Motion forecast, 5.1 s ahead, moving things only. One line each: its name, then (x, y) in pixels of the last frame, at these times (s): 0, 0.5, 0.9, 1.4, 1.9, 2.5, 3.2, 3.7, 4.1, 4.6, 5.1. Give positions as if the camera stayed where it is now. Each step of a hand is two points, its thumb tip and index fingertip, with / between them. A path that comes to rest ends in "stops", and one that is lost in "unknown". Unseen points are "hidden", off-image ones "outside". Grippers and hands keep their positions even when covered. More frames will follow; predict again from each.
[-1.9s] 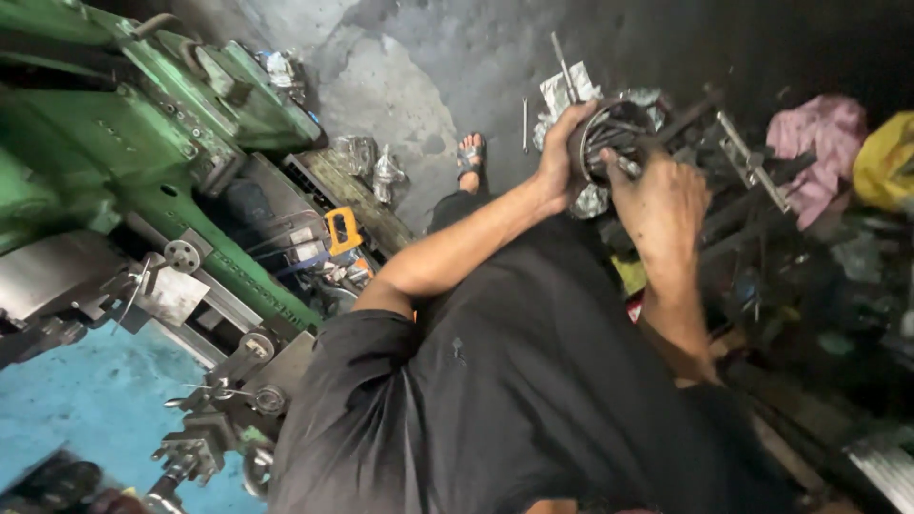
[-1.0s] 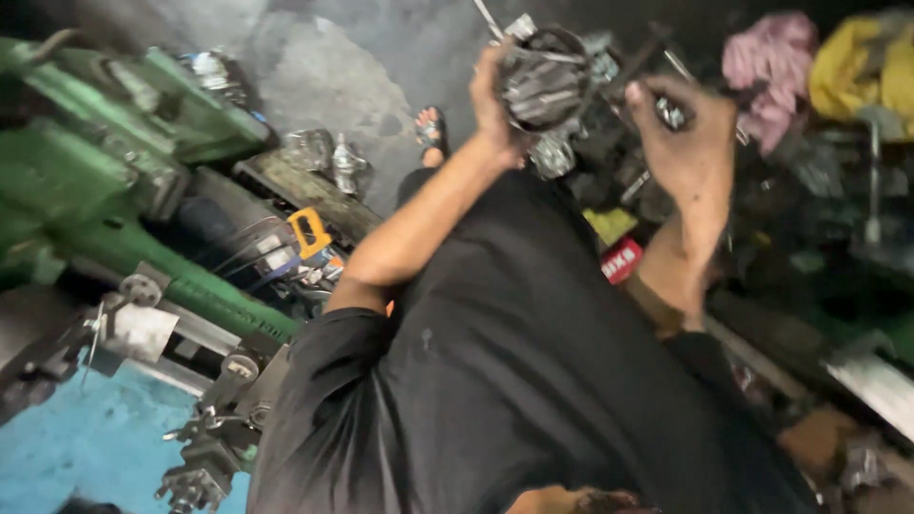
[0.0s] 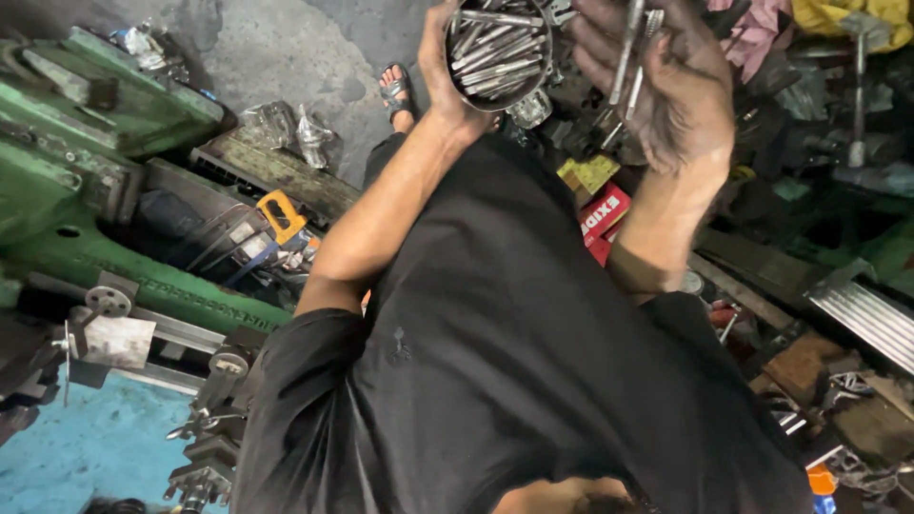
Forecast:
round metal tin of taps: (498, 51) (493, 54) (495, 54) (506, 57) (520, 70) (531, 69) (517, 75) (567, 186) (629, 191) hidden hidden
steel tap wrench: hidden hidden hidden hidden (436, 34) (437, 48) outside (589, 125) (518, 136) (422, 152) (454, 155)
steel threading tap: (627, 50) (613, 54) (606, 51) (659, 52) (559, 78) (557, 54) (612, 108) hidden hidden hidden hidden
steel threading tap: (643, 64) (628, 63) (621, 60) (668, 54) hidden hidden hidden hidden hidden hidden hidden
left hand: (443, 4)/(510, 6) (437, 8)/(503, 11) (436, 11)/(503, 11) (444, 8)/(515, 12) (475, 17)/(528, 24) (481, 15)/(523, 25) (492, 10)/(534, 26) (591, 140)/(590, 160) (539, 148)/(518, 160) (438, 159)/(436, 172) (475, 153)/(471, 162)
right hand: (659, 42)/outside (713, 8)/outside (685, 15)/outside (610, 30)/(616, 18) (540, 57)/(532, 34) (512, 39)/(518, 11) (583, 95)/(591, 103) (577, 214)/(570, 208) (629, 195)/(614, 204) (703, 176)/(680, 180) (579, 140)/(566, 142)

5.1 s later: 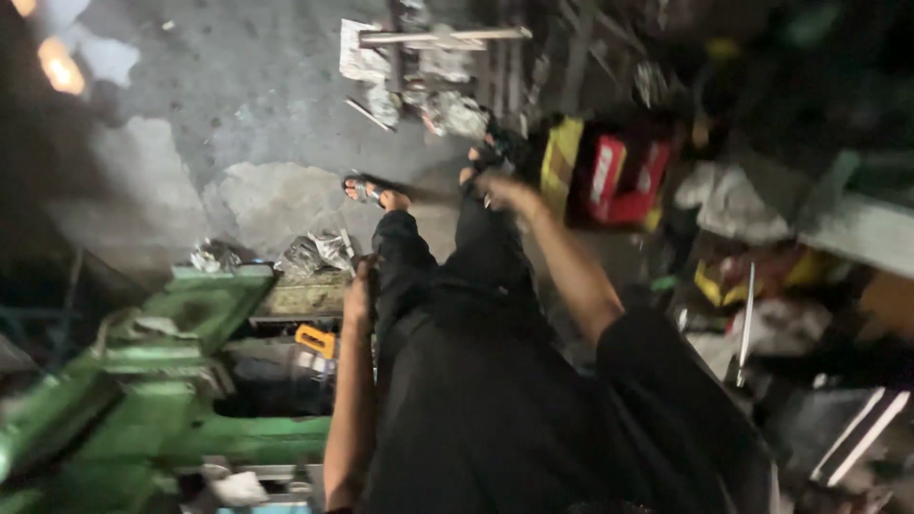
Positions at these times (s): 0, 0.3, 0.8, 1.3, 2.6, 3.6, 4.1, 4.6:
steel tap wrench: (353, 263) (328, 247) (211, 273) (103, 254) outside outside outside outside
steel threading tap: hidden (371, 206) (214, 230) (89, 181) outside outside outside outside
steel threading tap: hidden hidden (198, 243) (62, 192) hidden outside outside outside
left hand: (366, 253)/(379, 252) (355, 244)/(354, 238) (219, 261)/(224, 260) (95, 248)/(121, 244) outside outside outside outside
right hand: (461, 172)/(459, 175) (358, 223)/(367, 206) (209, 250)/(218, 239) (88, 204)/(95, 191) outside outside outside outside

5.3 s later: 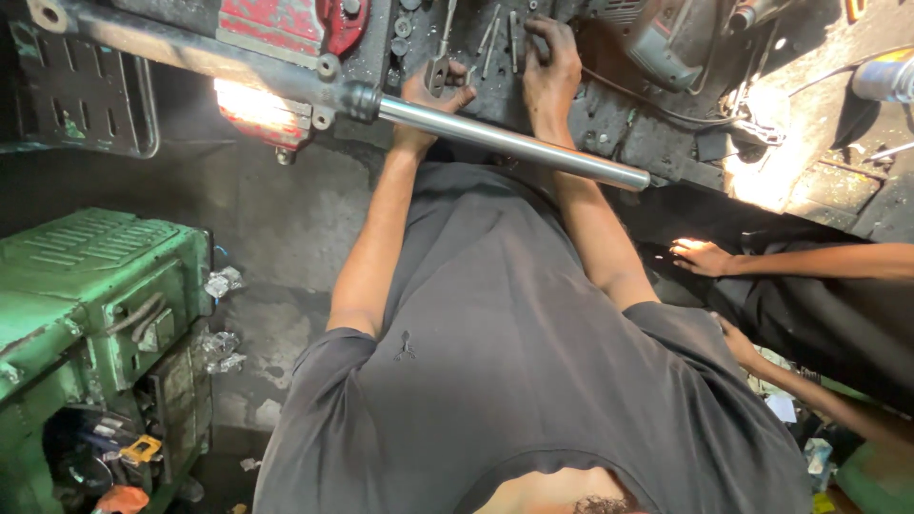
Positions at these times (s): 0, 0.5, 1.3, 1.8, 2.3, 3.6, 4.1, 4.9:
steel tap wrench: (437, 74) (436, 43) (432, 136) (420, 190) (357, 234) (246, 241) (253, 195) (275, 173)
steel threading tap: (538, 47) (517, 30) (471, 132) (443, 195) (363, 233) (250, 198) (259, 150) (313, 129)
left hand: (482, 82)/(465, 66) (473, 49)/(449, 31) (451, 146)/(433, 128) (436, 201)/(423, 189) (362, 238)/(354, 217) (245, 250)/(247, 234) (259, 200)/(257, 185) (283, 168)/(277, 159)
right hand: (519, 35)/(529, 14) (503, 43)/(516, 41) (505, 94)/(512, 82) (445, 199)/(441, 187) (374, 223)/(365, 220) (301, 231)/(301, 225) (324, 196)/(329, 182) (329, 166)/(325, 162)

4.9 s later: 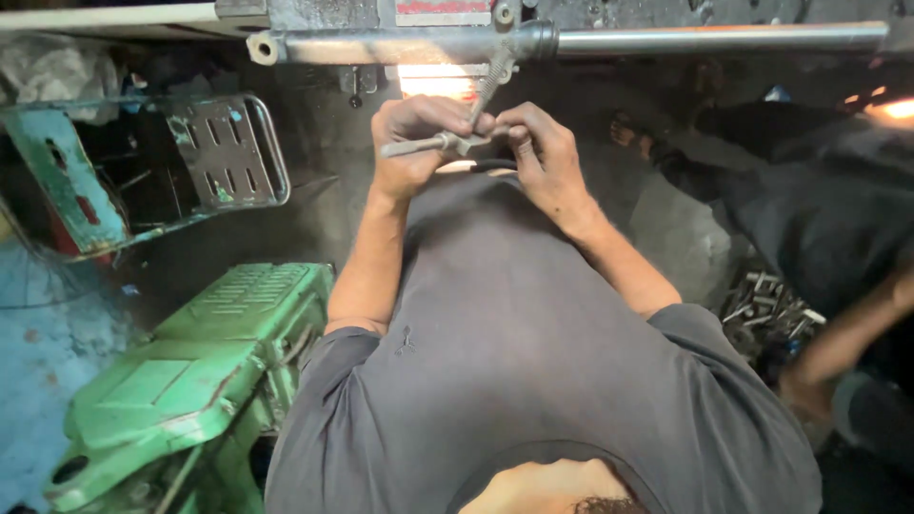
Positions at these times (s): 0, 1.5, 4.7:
steel tap wrench: (457, 144) (506, 87) (534, 90)
left hand: (467, 136)/(460, 128) (497, 83)/(516, 70) (537, 114)/(528, 59)
right hand: (505, 124)/(500, 121) (571, 148)/(590, 117) unknown

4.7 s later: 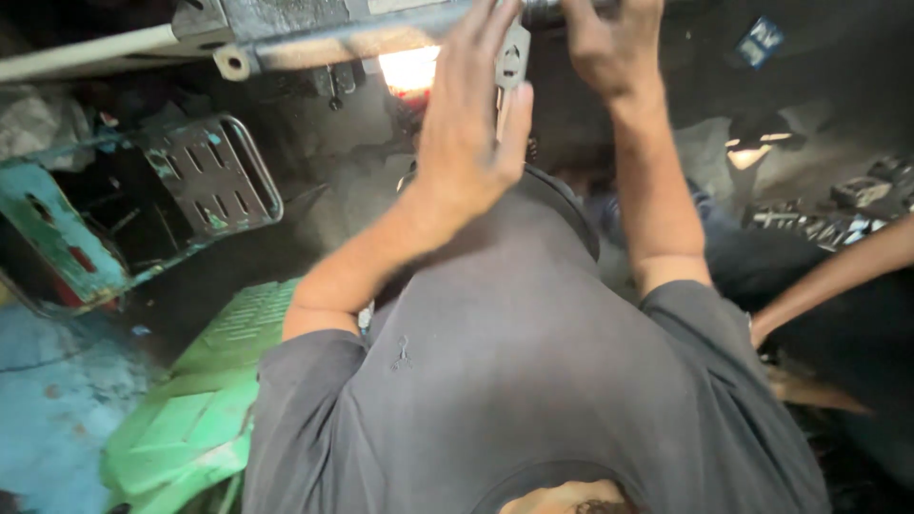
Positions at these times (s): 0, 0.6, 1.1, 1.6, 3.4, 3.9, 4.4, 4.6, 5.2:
steel tap wrench: (511, 57) (510, 50) (492, 40) (538, 52) (521, 35) (508, 51) (486, 50) (485, 69) (484, 109)
left hand: (519, 84)/(499, 20) (508, 67)/(495, 53) unknown

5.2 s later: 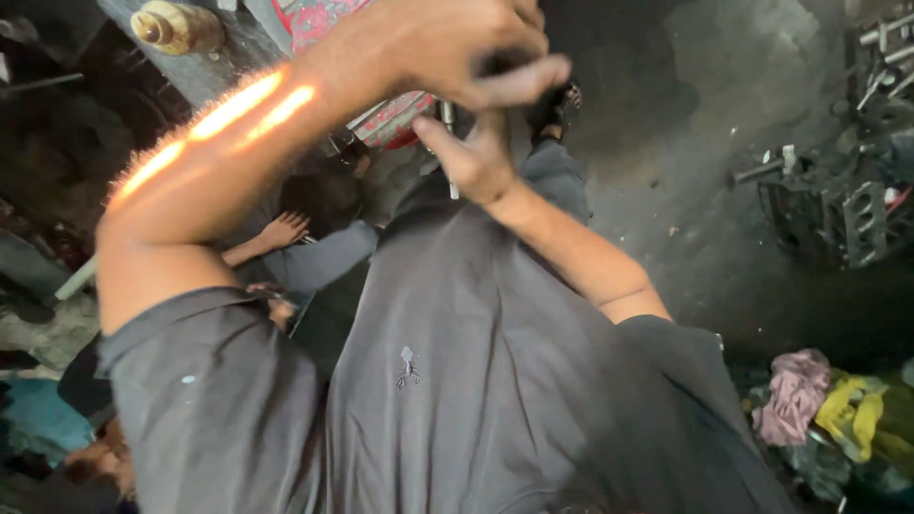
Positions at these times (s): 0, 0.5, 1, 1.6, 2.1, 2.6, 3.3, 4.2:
steel tap wrench: (448, 114) (414, 47) (398, 34) (452, 99) (432, 97) (396, 64) (420, 49) (402, 32)
left hand: (541, 88)/(508, 61) (427, 66)/(391, 35) (412, 74)/(379, 35) (409, 114)/(423, 96) (421, 124)/(459, 54) outside (488, 107)/(441, 96) (421, 64)/(369, 24)

